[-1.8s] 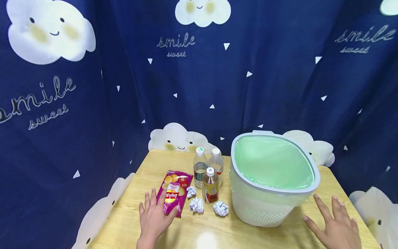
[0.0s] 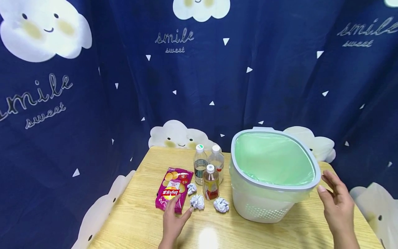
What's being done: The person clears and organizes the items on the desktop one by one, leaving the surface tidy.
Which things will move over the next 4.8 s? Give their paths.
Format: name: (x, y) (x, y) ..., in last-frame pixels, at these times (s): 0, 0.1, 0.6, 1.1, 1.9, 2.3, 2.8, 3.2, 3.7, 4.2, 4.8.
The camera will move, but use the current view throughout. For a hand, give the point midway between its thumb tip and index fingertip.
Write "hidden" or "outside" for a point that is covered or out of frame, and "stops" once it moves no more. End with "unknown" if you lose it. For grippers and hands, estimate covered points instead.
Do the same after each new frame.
crumpled white paper ball: (197, 202) (197, 202) (197, 202) (197, 202) (197, 202) (197, 201) (199, 203) (200, 204) (196, 200) (194, 194) (195, 186)
left hand: (188, 201) (189, 201) (193, 199) (196, 199) (198, 200) (199, 200) (201, 202) (202, 203) (198, 200) (196, 193) (198, 185)
right hand: (324, 179) (321, 178) (315, 172) (315, 174) (313, 172) stops

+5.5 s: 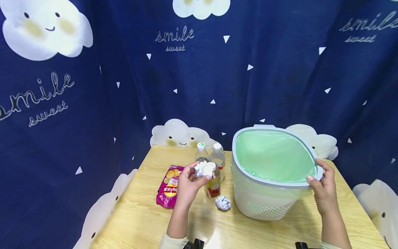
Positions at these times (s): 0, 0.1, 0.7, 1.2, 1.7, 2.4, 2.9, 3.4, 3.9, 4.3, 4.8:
crumpled white paper ball: (205, 169) (206, 168) (212, 162) (221, 149) (231, 140) (246, 132) (255, 126) (257, 124) (268, 132) (271, 136) (262, 169)
left hand: (206, 169) (207, 168) (213, 162) (222, 148) (231, 140) (247, 131) (256, 124) (260, 123) (271, 131) (274, 136) (274, 130)

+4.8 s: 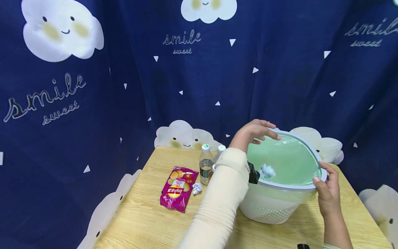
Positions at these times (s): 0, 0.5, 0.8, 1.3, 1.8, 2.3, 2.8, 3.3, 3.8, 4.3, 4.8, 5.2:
left hand: (280, 133) (275, 136) (267, 140) (255, 149) (250, 156) (243, 165) (233, 175) (229, 184) (224, 196) (224, 200) (226, 202) (227, 204)

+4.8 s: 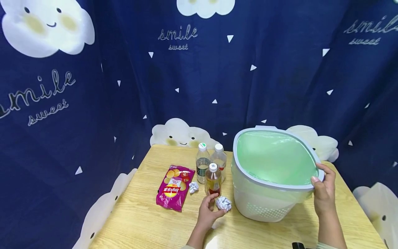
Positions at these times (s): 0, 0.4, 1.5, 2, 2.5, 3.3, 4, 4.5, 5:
crumpled white paper ball: (223, 203) (223, 203) (222, 204) (221, 201) (217, 194) (210, 180) (209, 167) (211, 155) (218, 148)
left hand: (223, 202) (224, 204) (224, 205) (221, 202) (216, 194) (210, 179) (206, 166) (211, 155) (218, 148)

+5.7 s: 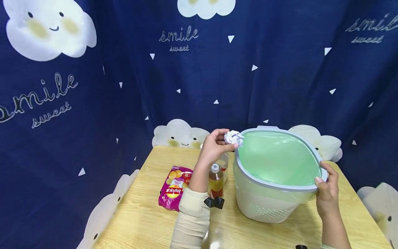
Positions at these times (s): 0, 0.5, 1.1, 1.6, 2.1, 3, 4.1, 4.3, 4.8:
crumpled white paper ball: (234, 138) (241, 132) (246, 130) (249, 127) (258, 134) (268, 158) hidden hidden hidden
left hand: (234, 138) (242, 132) (247, 129) (251, 127) (259, 133) (272, 135) (258, 144) (255, 146) (246, 153)

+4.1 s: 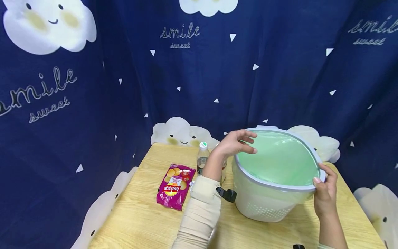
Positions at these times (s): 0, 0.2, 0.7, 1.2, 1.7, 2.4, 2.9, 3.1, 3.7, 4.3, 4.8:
left hand: (258, 144) (255, 146) (246, 153) (236, 159) (219, 163) (207, 175) (205, 181) (204, 181) (200, 184) stops

